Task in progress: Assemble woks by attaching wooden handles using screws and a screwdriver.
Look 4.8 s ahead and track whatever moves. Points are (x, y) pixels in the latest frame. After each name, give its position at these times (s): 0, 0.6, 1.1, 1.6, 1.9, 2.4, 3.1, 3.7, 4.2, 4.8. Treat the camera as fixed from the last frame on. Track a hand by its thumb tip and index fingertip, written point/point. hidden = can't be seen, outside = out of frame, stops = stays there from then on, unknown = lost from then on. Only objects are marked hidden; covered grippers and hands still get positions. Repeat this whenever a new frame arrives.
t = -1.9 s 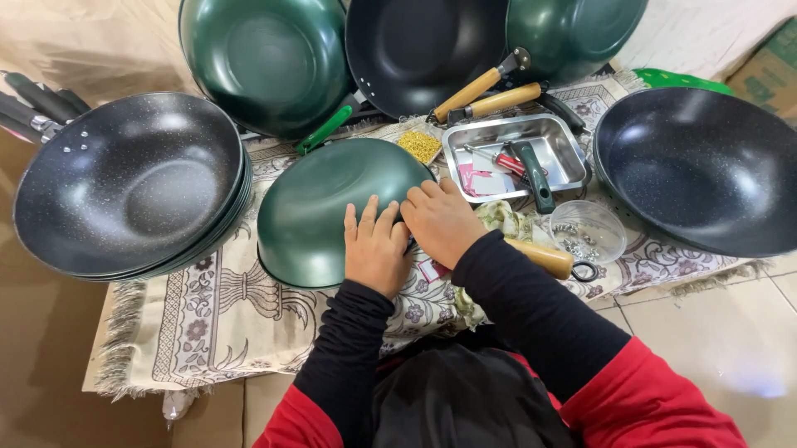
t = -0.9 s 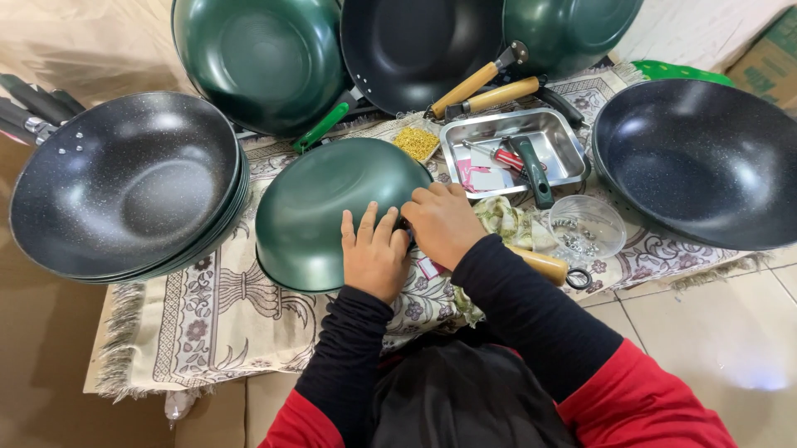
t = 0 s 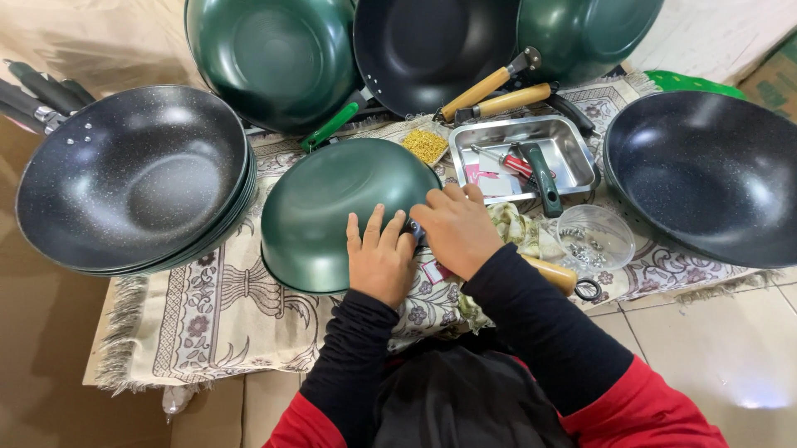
left hand: (411, 236)/(408, 240) (411, 239)/(408, 245) (405, 249)/(405, 251) (403, 255)/(405, 257) (407, 255)/(404, 263) (408, 258)/(403, 265) (398, 256)/(402, 265) (403, 255)/(403, 261) (397, 253)/(399, 264) (402, 266)/(400, 260)
right hand: (424, 223)/(426, 224) (415, 223)/(425, 232) (433, 233)/(434, 218) (445, 240)/(460, 234) (420, 246)/(422, 243) (415, 242)/(414, 236) (412, 243)/(408, 243) (403, 243)/(412, 236) (410, 239)/(409, 241) (447, 231)/(439, 217)

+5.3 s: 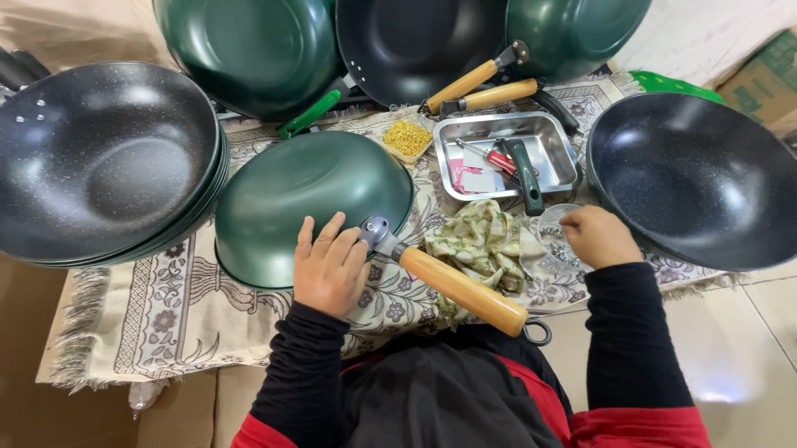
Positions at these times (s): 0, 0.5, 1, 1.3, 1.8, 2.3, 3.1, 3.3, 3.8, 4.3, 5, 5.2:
clear plastic tub of screws: (567, 238) (567, 238) (567, 238) (567, 238) (567, 238) (577, 233) (547, 237) (567, 241) stops
left hand: (367, 249)/(365, 244) (365, 251)/(361, 246) (367, 252)/(369, 248) (372, 253)/(378, 254) (370, 250)/(377, 251) (368, 249)/(377, 249) (369, 253)/(375, 251) (368, 255)/(374, 252) (369, 255)/(375, 252) (371, 248)/(368, 245) (363, 235)/(357, 228) (362, 235)/(352, 231)
right hand: (566, 228)/(563, 222) (556, 234)/(552, 232) (552, 232)/(551, 235) (554, 232)/(552, 236) (545, 232)/(546, 236) (547, 226)/(541, 225) (505, 245)/(501, 243) (506, 247)/(504, 244) (509, 247)/(506, 243) (512, 239)/(513, 230) (375, 232)/(381, 228) (371, 231)/(373, 224)

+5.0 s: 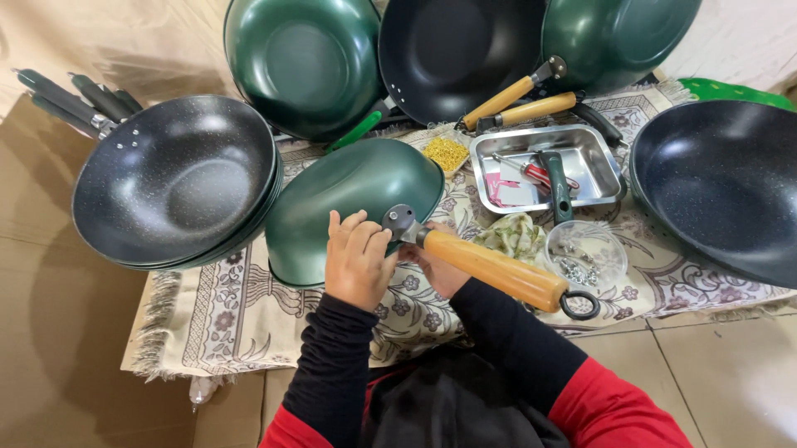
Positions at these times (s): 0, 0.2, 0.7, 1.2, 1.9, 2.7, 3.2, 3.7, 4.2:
green wok with wooden handle: (352, 209) (354, 209) (357, 211) (367, 212) stops
left hand: (394, 241)/(388, 233) (393, 240)/(384, 236) (400, 242)/(390, 237) (406, 261)/(406, 241) (407, 257)/(415, 235) (407, 257)/(406, 234) (407, 258)/(405, 239) (405, 256)/(405, 236) (403, 253)/(404, 234)
right hand: (406, 239)/(413, 235) (403, 238)/(405, 232) (410, 247)/(412, 238) (411, 248)/(415, 237) (420, 241)/(414, 233) (458, 282)/(469, 253) (458, 272)/(469, 242) (452, 291)/(456, 274) (435, 268)/(439, 263)

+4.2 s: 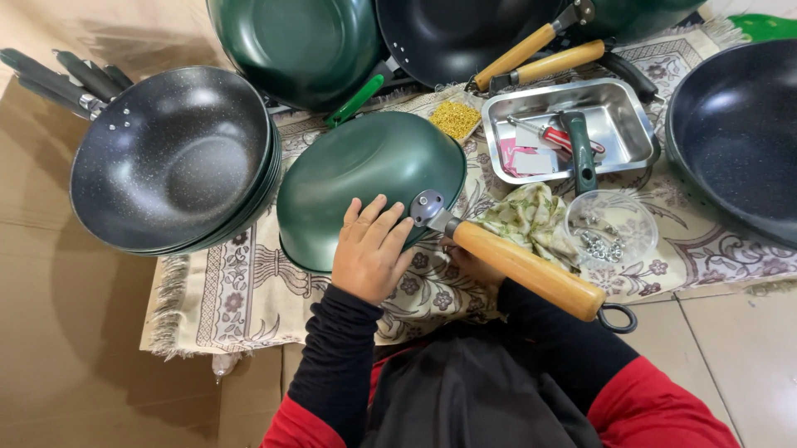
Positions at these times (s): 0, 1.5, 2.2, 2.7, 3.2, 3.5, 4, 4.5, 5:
left hand: (411, 239)/(411, 218) (404, 245)/(407, 231) (405, 248)/(409, 233) (406, 248)/(409, 233) (404, 247)/(411, 233) (404, 247)/(410, 233) (405, 251)/(411, 234) (400, 245)/(406, 232) (388, 245)/(390, 232)
right hand: (447, 248)/(452, 242) (423, 229)/(423, 224) (427, 223)/(425, 237) (422, 230)/(416, 226) (426, 221)/(420, 226) (420, 226)/(416, 235) (423, 234)/(414, 234) (418, 235)/(415, 238) (399, 259)/(412, 245)

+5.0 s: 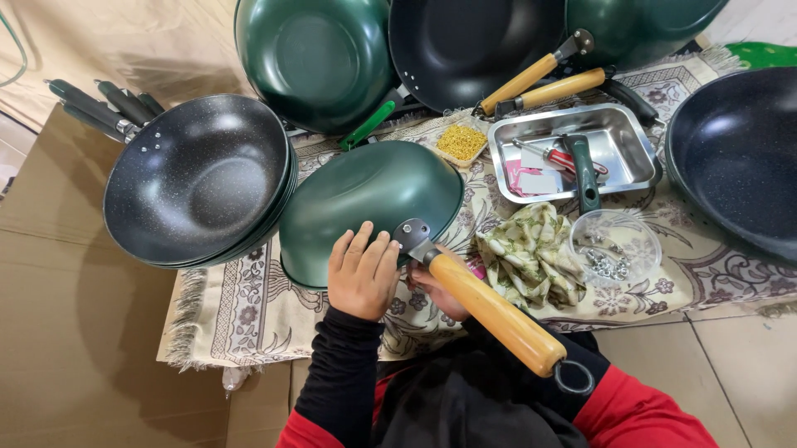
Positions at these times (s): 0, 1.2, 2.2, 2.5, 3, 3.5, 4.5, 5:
green wok with wooden handle: (370, 214) (358, 214) (352, 212) (351, 212) (353, 210) (351, 212) (343, 215) (337, 217)
clear plastic tub of screws: (614, 249) (614, 249) (586, 255) (586, 252) (591, 251) (581, 259) stops
small silver screw: hidden hidden hidden hidden hidden hidden (544, 243) (418, 234)
left hand: (395, 255)/(397, 243) (385, 250)/(388, 237) (384, 243)/(388, 232) (384, 245)/(387, 232) (382, 245)/(387, 233) (380, 244)/(387, 235) (383, 244)/(386, 237) (382, 253)/(383, 243)
right hand: (406, 271)/(418, 258) (583, 239)/(580, 239) (583, 236)/(576, 238) (586, 263)/(576, 274) (601, 228)/(590, 236) (582, 253)/(576, 259) (550, 246)/(546, 231) (423, 233)/(421, 230)

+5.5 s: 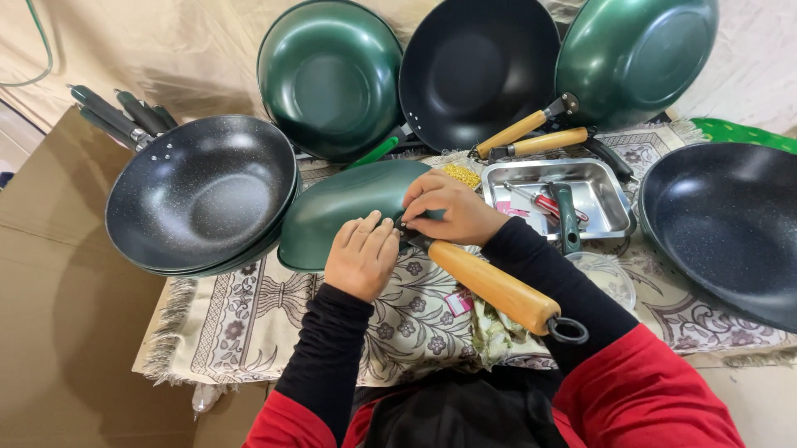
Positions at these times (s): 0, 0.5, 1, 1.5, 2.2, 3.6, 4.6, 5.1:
left hand: (397, 232)/(396, 231) (401, 235)/(399, 234) (403, 233)/(400, 236) (404, 234)/(399, 237) (404, 236)/(398, 238) (403, 246)/(401, 244) (406, 252)/(408, 253) (440, 308)/(429, 311)
right hand: (405, 221)/(404, 219) (406, 233)/(404, 230) (411, 238)/(408, 233) (408, 240)/(409, 235) (414, 237)/(402, 237) (414, 243)/(407, 239) (448, 241)/(451, 243) (448, 240)/(458, 242)

